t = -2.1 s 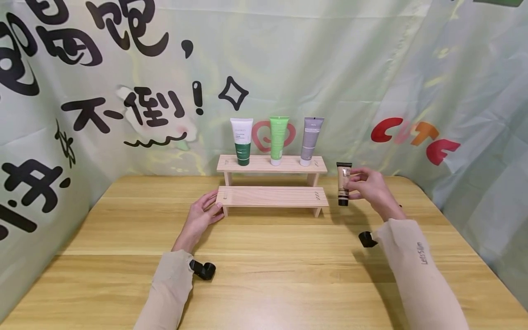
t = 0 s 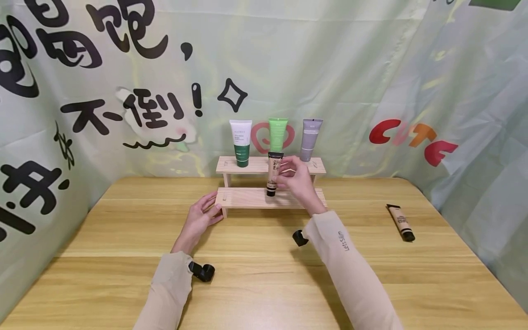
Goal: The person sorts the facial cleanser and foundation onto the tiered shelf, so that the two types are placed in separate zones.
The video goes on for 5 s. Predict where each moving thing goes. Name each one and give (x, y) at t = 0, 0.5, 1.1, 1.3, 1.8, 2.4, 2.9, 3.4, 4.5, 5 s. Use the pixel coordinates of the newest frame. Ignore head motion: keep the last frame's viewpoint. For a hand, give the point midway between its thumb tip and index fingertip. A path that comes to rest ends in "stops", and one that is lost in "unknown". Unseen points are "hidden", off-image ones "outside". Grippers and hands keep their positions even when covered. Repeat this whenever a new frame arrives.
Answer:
beige foundation tube with black cap: (273, 174) (253, 178) (244, 181) stops
beige foundation tube with black cap: (401, 223) (401, 223) (401, 223) (401, 223) (401, 223) (401, 223) (401, 223) (396, 222) (353, 190) (332, 183)
right hand: (281, 172) (260, 176) (250, 180) (252, 182) (304, 178) (384, 193) (409, 207) (403, 214) (361, 182) (342, 176)

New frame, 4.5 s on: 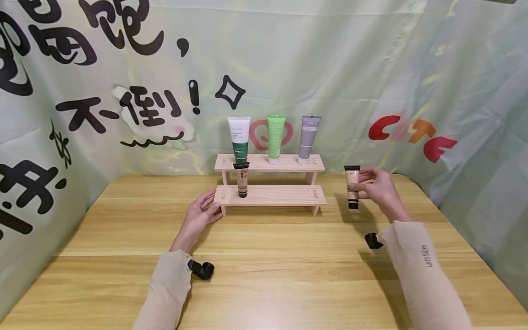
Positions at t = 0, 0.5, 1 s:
beige foundation tube with black cap: (352, 187) (331, 180) (315, 180)
right hand: (360, 179) (341, 173) (325, 174)

